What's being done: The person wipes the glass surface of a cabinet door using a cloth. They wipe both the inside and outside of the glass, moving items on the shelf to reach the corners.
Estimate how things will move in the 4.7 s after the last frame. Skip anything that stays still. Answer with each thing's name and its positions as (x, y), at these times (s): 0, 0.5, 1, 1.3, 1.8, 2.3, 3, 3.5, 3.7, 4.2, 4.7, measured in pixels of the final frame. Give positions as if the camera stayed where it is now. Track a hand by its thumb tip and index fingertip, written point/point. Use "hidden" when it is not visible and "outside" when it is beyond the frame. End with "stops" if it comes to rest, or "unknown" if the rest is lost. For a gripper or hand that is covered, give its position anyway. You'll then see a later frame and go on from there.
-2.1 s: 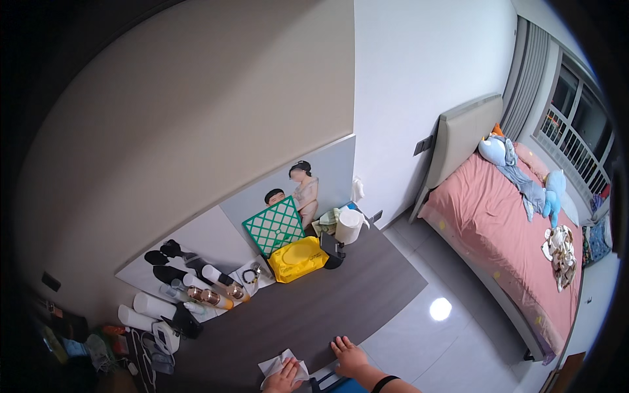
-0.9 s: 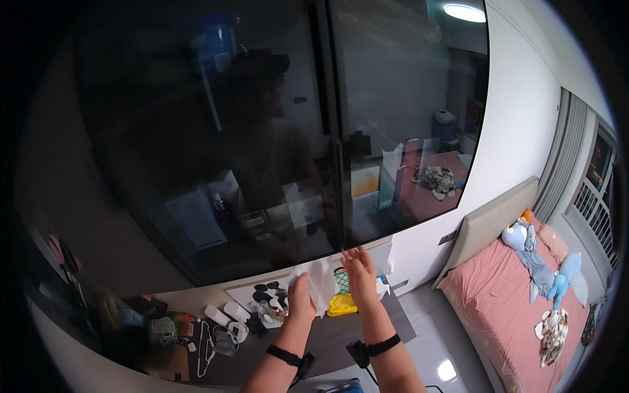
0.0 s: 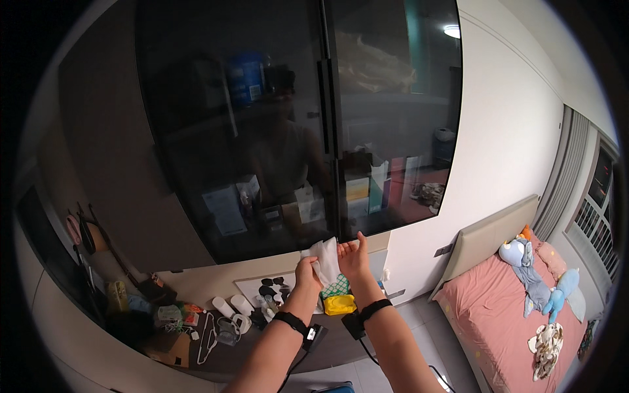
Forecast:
white cleaning wipe: (325, 259) (361, 236) (356, 224) (361, 233) (358, 301) (264, 365) (216, 366) (213, 348) (207, 339) (213, 370) (128, 343)
white cleaning wipe: (325, 259) (361, 236) (356, 224) (361, 233) (358, 301) (266, 364) (217, 360) (218, 342) (224, 326) (254, 321) (165, 325)
left-hinged tinted glass cabinet door: (239, 123) (239, 123) (236, 118) (234, 117) (217, 136) (106, 197) (105, 226) stops
right-hinged tinted glass cabinet door: (395, 113) (431, 120) (510, 126) (518, 126) (450, 263) stops
left hand: (315, 257)/(319, 253) (357, 238)/(354, 239) (345, 226)/(339, 226) (350, 236)/(345, 234) (339, 306)/(336, 300) (256, 376)/(248, 368) (210, 380)/(206, 369) (214, 351)/(210, 336) (201, 345)/(206, 335) (183, 363)/(202, 362) (113, 353)/(120, 335)
right hand: (360, 234)/(348, 241) (408, 273)/(398, 284) (476, 292)/(471, 296) (491, 290)/(483, 297) (424, 269)/(410, 279) (292, 336)/(272, 325) (233, 367)/(208, 339) (216, 325)/(205, 326) (231, 296)/(221, 296) (249, 289)/(238, 295) (176, 329)/(178, 341)

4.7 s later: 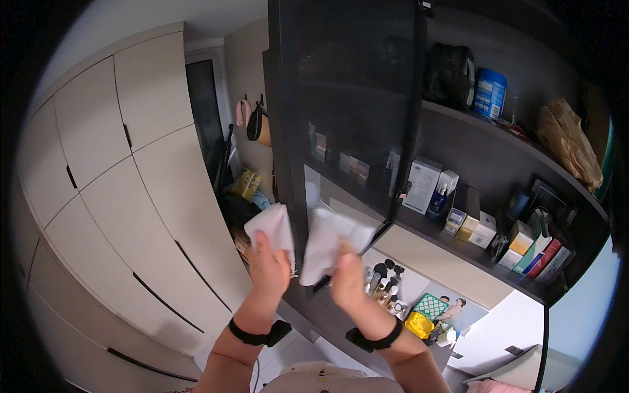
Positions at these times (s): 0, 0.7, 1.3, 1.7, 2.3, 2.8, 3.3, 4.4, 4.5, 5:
white cleaning wipe: (272, 231) (274, 221) (268, 51) (279, 212) (306, 308) hidden hidden (337, 207) (335, 211) (319, 170)
white cleaning wipe: (332, 243) (318, 160) (322, 68) (330, 232) (346, 275) (374, 249) (387, 235) (375, 201) (376, 208) (343, 198)
left-hinged tinted glass cabinet door: (346, 123) (351, 110) (358, 104) (348, 108) (342, 127) (332, 118) (331, 112) (340, 120) stops
left hand: (250, 229)/(268, 219) (267, 204)/(285, 188) (274, 76)/(288, 56) (290, 204)/(288, 183) (310, 287)/(317, 282) (366, 240)/(371, 233) (372, 233)/(375, 221) (345, 196)/(356, 186) (344, 211)/(350, 197) (300, 184)/(325, 177)
right hand: (345, 253)/(329, 261) (293, 189)/(299, 148) (277, 91)/(317, 37) (307, 253)/(309, 226) (335, 296)/(331, 286) (384, 244)/(387, 237) (386, 237)/(391, 231) (376, 198)/(391, 181) (372, 213)/(387, 198) (324, 212)/(337, 190)

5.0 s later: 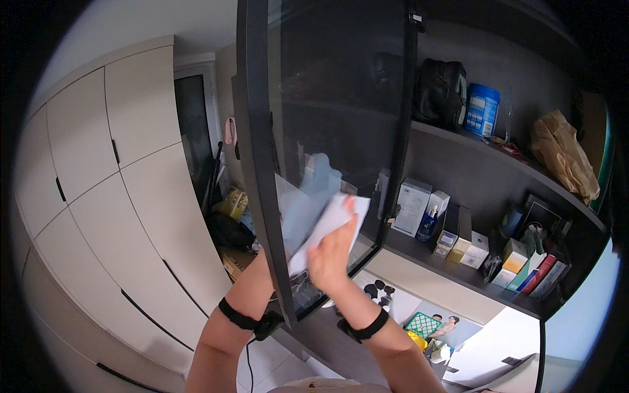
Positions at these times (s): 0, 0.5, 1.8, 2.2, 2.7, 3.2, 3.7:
white cleaning wipe: (308, 196) (331, 249) (308, 233) (311, 231) (296, 72) (282, 18) outside
white cleaning wipe: (332, 226) (386, 212) (352, 199) (334, 81) (331, 176) (330, 84) outside
left-hinged tinted glass cabinet door: (332, 147) (342, 143) (338, 136) (333, 131) (341, 118) (340, 110) (338, 89)
left hand: (288, 212)/(314, 204) (324, 256)/(336, 250) (277, 268)/(309, 235) (266, 260)/(303, 230) (205, 67)/(278, 57) (250, 1)/(295, 10) outside
right hand: (312, 241)/(326, 218) (382, 212)/(394, 200) (336, 209)/(360, 187) (305, 92)/(312, 46) (299, 215)/(299, 171) (289, 121)/(292, 67) (287, 10)/outside

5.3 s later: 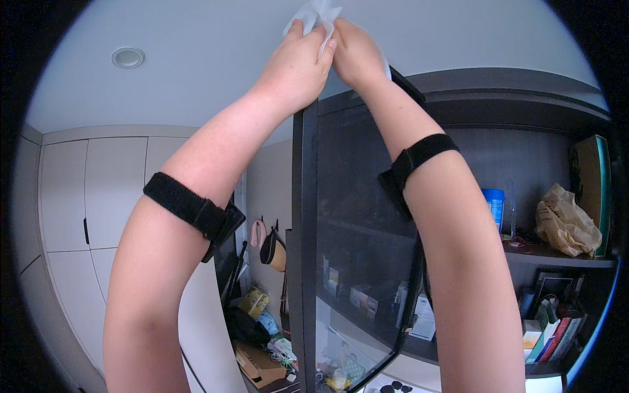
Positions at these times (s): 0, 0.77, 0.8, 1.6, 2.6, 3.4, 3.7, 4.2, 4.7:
white cleaning wipe: (313, 18) (318, 26) (315, 28) (332, 39) (315, 31) (307, 34) (311, 37) (323, 41) (344, 52)
white cleaning wipe: (384, 65) (428, 95) (425, 97) (435, 118) (389, 60) (325, 20) (389, 72) (426, 103) (442, 113)
left-hinged tinted glass cabinet door: (364, 221) (360, 212) (356, 214) (364, 214) (364, 218) (359, 215) (360, 213) (363, 212) (370, 210)
left hand: (333, 43)/(324, 26) (333, 50)/(323, 35) (330, 50)/(321, 35) (327, 52)/(324, 33) (322, 49)/(304, 28) (317, 56)/(302, 43) (325, 58)/(310, 39) (319, 63)/(309, 30) (324, 63)/(315, 36)
right hand: (327, 39)/(328, 31) (435, 81)/(416, 77) (436, 83)/(417, 78) (436, 113)/(428, 105) (389, 58)/(389, 62) (333, 21)/(330, 28) (386, 60)/(383, 59) (427, 107)/(428, 108) (441, 115)/(440, 114)

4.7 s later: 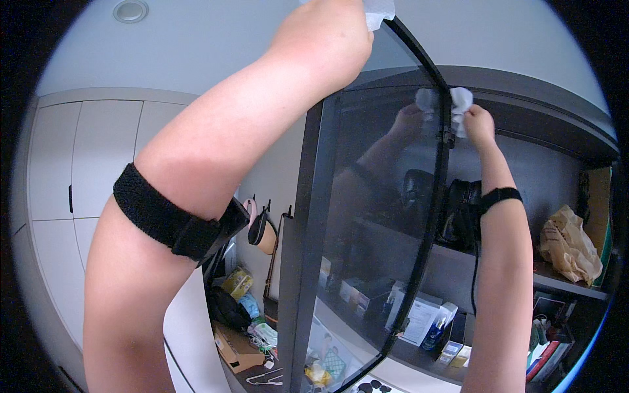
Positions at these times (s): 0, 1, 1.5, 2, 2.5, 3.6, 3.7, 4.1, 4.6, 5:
white cleaning wipe: (377, 11) (375, 21) (376, 10) (377, 18) hidden (243, 303) (252, 318) outside outside outside
white cleaning wipe: (460, 108) (448, 126) (456, 137) (470, 140) (442, 167) (408, 311) (407, 316) (424, 356) (398, 386) (377, 389)
left-hinged tinted glass cabinet door: (374, 201) (374, 213) (375, 211) (367, 217) (366, 223) (355, 264) stops
left hand: (351, 17)/outside (351, 15)/(341, 7) (346, 12)/(344, 0) (344, 15)/(343, 6) (342, 11)/outside (210, 329)/(223, 305) (235, 357)/(244, 327) (362, 385)/(375, 383) (367, 386)/(383, 384) (369, 386)/(383, 383)
right hand: (458, 109)/(457, 109) (454, 136)/(449, 132) (459, 134)/(457, 135) (468, 133)/(464, 128) (438, 181)/(443, 164) (434, 301)/(417, 284) (434, 305)/(417, 289) (450, 350)/(435, 336) (428, 374)/(414, 367) (395, 392)/(389, 383)

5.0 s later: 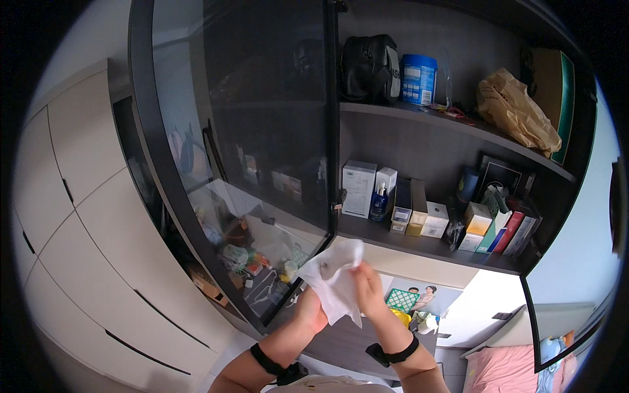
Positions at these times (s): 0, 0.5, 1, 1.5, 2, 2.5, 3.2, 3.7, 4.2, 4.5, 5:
white cleaning wipe: (330, 285) (323, 279) (331, 286) (330, 285) (333, 290) (341, 286) (342, 287) (353, 290) (339, 258) (250, 314) (207, 273)
white cleaning wipe: (334, 273) (325, 275) (334, 283) (341, 277) (366, 268) (346, 278) (345, 280) (356, 286) (346, 304) (355, 290) (293, 255)
left hand: (323, 271)/(339, 266) (325, 278)/(338, 272) (325, 275)/(337, 271) (321, 271)/(322, 271) (314, 266)/(332, 265) (335, 274)/(341, 271) (333, 273)/(343, 269) (349, 276)/(352, 272) (323, 253)/(330, 250) (219, 300)/(219, 282) (194, 257)/(200, 257)
right hand: (353, 274)/(345, 265) (333, 297)/(339, 284) (343, 275)/(329, 271) (347, 278)/(347, 270) (370, 263)/(364, 262) (365, 277)/(374, 271) (353, 280)/(359, 279) (369, 272)/(372, 269) (352, 291)/(346, 285) (355, 276)/(350, 273) (284, 281)/(284, 270)

